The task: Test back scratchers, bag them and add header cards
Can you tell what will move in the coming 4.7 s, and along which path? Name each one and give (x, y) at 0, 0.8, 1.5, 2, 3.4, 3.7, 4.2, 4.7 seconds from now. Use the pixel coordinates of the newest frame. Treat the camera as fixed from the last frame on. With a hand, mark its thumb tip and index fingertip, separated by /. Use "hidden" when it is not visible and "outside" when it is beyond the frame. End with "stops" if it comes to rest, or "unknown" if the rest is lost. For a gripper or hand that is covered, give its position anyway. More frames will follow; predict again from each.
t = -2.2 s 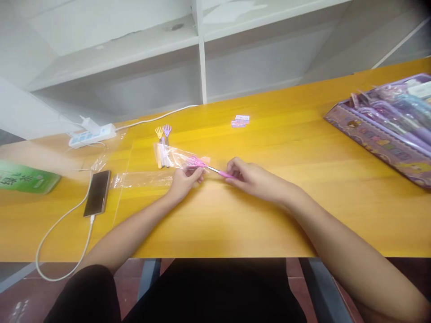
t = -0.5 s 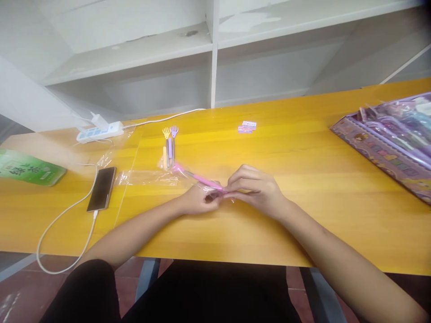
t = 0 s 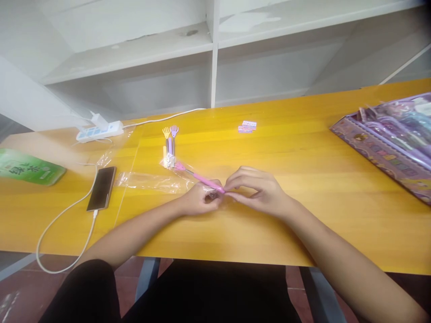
pink back scratcher: (199, 178) (198, 177) (211, 162) (204, 161) (204, 164) stops
clear plastic bag: (193, 174) (194, 175) (209, 161) (201, 157) stops
left hand: (222, 201)/(223, 202) (224, 205)/(223, 208) (214, 172)/(215, 178) (214, 173)/(212, 173) (217, 178)/(214, 174) (218, 179)/(215, 175) (219, 180)/(217, 178) (219, 181)/(218, 179)
right hand: (228, 194)/(225, 194) (224, 194)/(216, 186) (225, 190)/(220, 189) (227, 195)/(223, 196) (226, 188)/(228, 190) (225, 186)/(222, 184) (224, 181)/(226, 184) (221, 181)/(222, 180)

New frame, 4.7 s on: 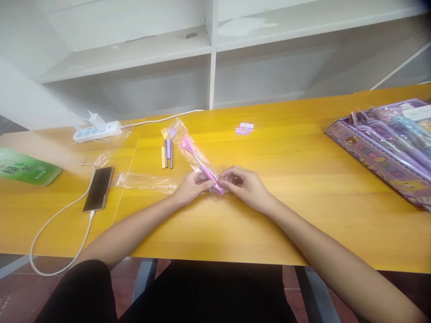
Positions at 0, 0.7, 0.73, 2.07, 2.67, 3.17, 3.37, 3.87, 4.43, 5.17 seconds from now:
pink back scratcher: (203, 166) (212, 172) (214, 173) (218, 176) (226, 206) (228, 219) (228, 220) (226, 223) (231, 238) (229, 242)
clear plastic bag: (199, 159) (210, 164) (212, 165) (216, 170) (225, 199) (227, 215) (228, 216) (226, 219) (230, 234) (229, 238)
left hand: (217, 181)/(216, 179) (222, 207)/(219, 194) (222, 209)/(220, 196) (222, 206)/(220, 191) (214, 182)/(213, 180) (209, 176)/(212, 167) (209, 174)/(212, 168) (207, 170)/(206, 171) (214, 178)/(212, 181) (214, 180)/(213, 182)
right hand: (219, 182)/(220, 181) (218, 195)/(221, 191) (218, 196)/(220, 192) (220, 206)/(221, 209) (223, 180)/(224, 182) (217, 192)/(213, 190) (217, 193)/(215, 192) (218, 188)/(222, 168) (221, 187)/(219, 184) (219, 188)/(219, 191)

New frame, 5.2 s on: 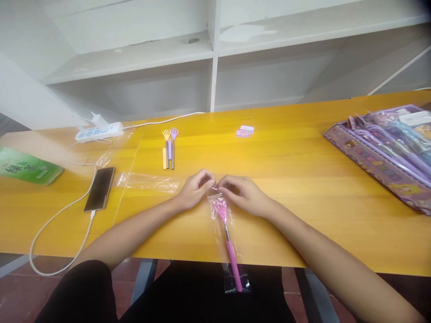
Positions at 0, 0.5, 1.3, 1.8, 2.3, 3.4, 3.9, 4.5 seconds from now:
pink back scratcher: (230, 243) (230, 245) (225, 237) (223, 235) (225, 236) (227, 240) (227, 239) (225, 237)
clear plastic bag: (229, 239) (229, 241) (224, 231) (222, 228) (224, 231) (226, 235) (226, 235) (224, 232)
small purple header card: (247, 128) (247, 128) (245, 129) (251, 129) (224, 163) (217, 180) (216, 185) (214, 184)
left hand: (215, 181)/(213, 183) (220, 194)/(218, 178) (216, 185)/(220, 169) (207, 174)/(216, 167) (201, 167)/(220, 170) (198, 166)/(221, 172) (199, 167)/(222, 172) (198, 167)/(220, 169)
right hand: (220, 189)/(220, 193) (222, 180)/(224, 183) (247, 129)/(250, 124) (249, 126)/(255, 129) (229, 164)/(233, 165) (227, 178)/(218, 176) (227, 182)/(215, 180) (226, 183)/(216, 179)

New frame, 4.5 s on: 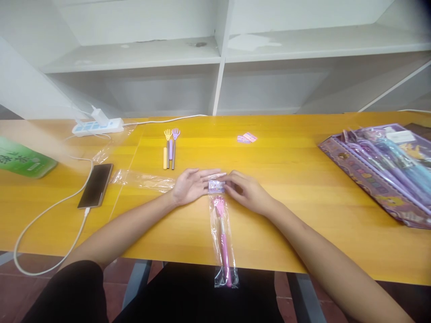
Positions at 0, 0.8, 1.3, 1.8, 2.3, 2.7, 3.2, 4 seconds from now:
pink back scratcher: (224, 240) (223, 243) (225, 240) (219, 237) (222, 237) (219, 245) (225, 242) (228, 224)
clear plastic bag: (223, 235) (222, 239) (224, 236) (218, 234) (221, 234) (219, 241) (224, 238) (226, 220)
small purple header card: (216, 187) (220, 188) (220, 187) (218, 185) (221, 184) (224, 191) (224, 188) (207, 175)
left hand: (199, 168)/(221, 172) (219, 189)/(226, 174) (219, 187)/(219, 175) (217, 185)/(218, 177) (216, 184)/(219, 184) (217, 191)/(222, 194) (218, 195)/(221, 198) (209, 177)/(196, 175)
right hand: (227, 186)/(217, 182) (222, 187)/(223, 173) (225, 183)/(218, 182) (227, 185)/(218, 187) (227, 186)/(223, 194) (227, 183)/(230, 182) (221, 187)/(227, 192) (218, 211)/(223, 206)

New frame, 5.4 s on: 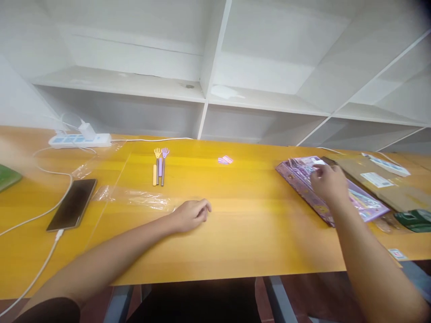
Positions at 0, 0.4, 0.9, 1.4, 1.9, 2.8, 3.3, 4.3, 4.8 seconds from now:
purple-claw telescopic back scratcher: (164, 166) (164, 166) (166, 158) (170, 164) (204, 189) (227, 193) (230, 185) (230, 188) (226, 192)
purple handle grip: (160, 167) (160, 167) (172, 174) (185, 181) (200, 190) (196, 188) (187, 170) (192, 186) (195, 191)
left hand: (203, 213)/(209, 214) (202, 214)/(207, 220) (168, 169)/(164, 163) (167, 171)/(165, 167) (191, 194)/(200, 198) (194, 190)/(196, 188) (188, 172)/(186, 171) (192, 187)/(193, 186) (195, 191)/(196, 190)
right hand: (312, 170)/(308, 167) (216, 184)/(213, 186) (217, 190)/(214, 194) (217, 191)/(213, 194) (216, 190)/(207, 186) (226, 197)/(221, 197) (229, 187)/(222, 184) (231, 189)/(222, 187) (224, 193)/(216, 191)

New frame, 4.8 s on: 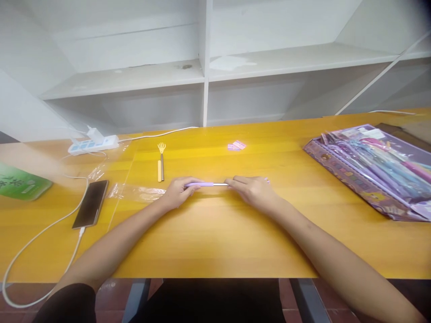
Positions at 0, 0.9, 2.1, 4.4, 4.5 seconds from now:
purple-claw telescopic back scratcher: (236, 184) (236, 183) (229, 192) (250, 196) (249, 191)
purple handle grip: (199, 185) (190, 182) (208, 195) (150, 194) (152, 189)
left hand: (198, 185)/(202, 183) (186, 176)/(183, 189) (207, 197)/(202, 200) (147, 194)/(151, 192) (149, 191)/(153, 189)
right hand: (233, 185)/(224, 183) (238, 185)/(240, 188) (225, 193)/(228, 193) (323, 193)/(332, 200) unknown

